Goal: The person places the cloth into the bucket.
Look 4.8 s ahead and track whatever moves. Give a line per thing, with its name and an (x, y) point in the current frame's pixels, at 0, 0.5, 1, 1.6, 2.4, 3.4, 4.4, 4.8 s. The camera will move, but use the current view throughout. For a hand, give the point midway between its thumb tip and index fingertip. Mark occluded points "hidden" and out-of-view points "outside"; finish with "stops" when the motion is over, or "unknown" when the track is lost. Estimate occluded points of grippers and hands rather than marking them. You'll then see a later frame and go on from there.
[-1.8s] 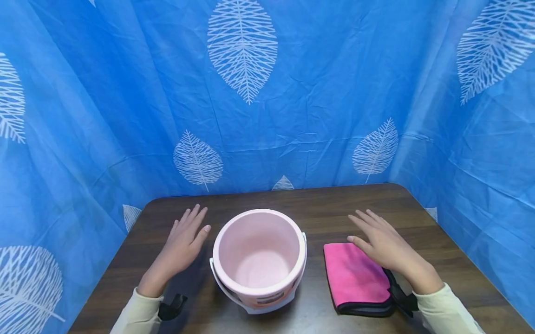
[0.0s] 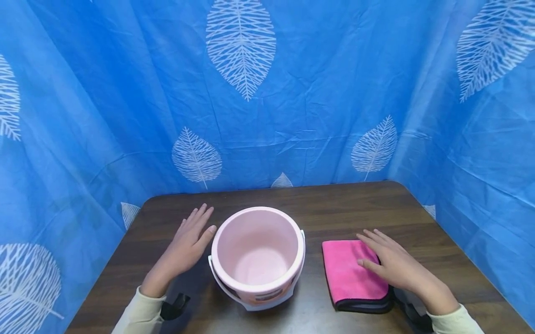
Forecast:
pink cloth with black edging: (357, 276) (357, 276) (357, 276) (356, 275) (355, 273) (349, 257) (345, 244) (345, 240)
left hand: (215, 217) (220, 220) (226, 222) stops
right hand: (359, 252) (362, 262) (365, 272) (365, 275) (363, 272) (362, 252) (364, 241) (365, 237)

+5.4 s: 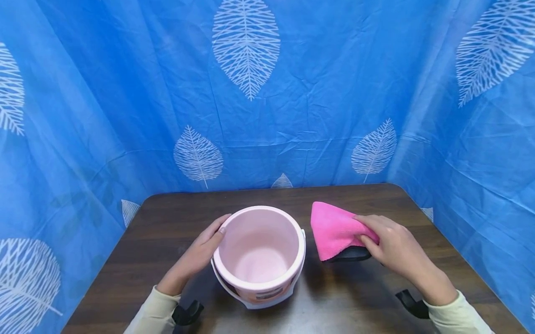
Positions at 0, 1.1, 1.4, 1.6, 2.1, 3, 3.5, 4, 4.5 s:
pink cloth with black edging: (339, 232) (328, 227) (323, 225) (320, 225) (308, 226) (291, 231) (286, 232) (284, 233) (280, 235)
right hand: (359, 229) (349, 220) (344, 220) (341, 218) (327, 217) (309, 220) (304, 221) (300, 222) (295, 224)

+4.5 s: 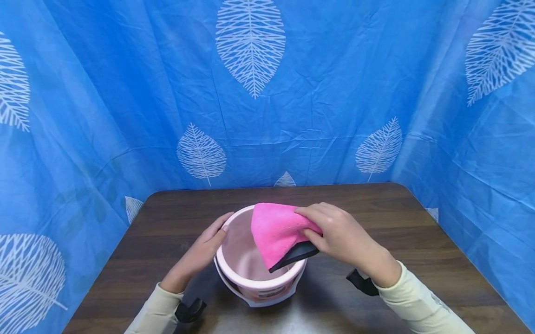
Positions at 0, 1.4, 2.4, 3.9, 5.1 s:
pink cloth with black edging: (283, 235) (276, 236) (273, 241) (265, 248) (265, 254)
right hand: (299, 223) (291, 225) (286, 227) (270, 234) (264, 242)

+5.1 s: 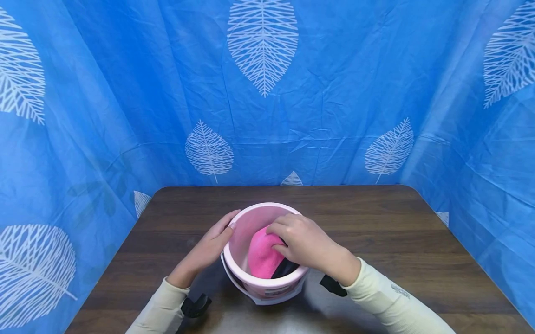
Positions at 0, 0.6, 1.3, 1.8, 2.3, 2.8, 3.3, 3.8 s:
right hand: (271, 241) (270, 243) (269, 248) (268, 249) (270, 247) (271, 241) (278, 234) (282, 233)

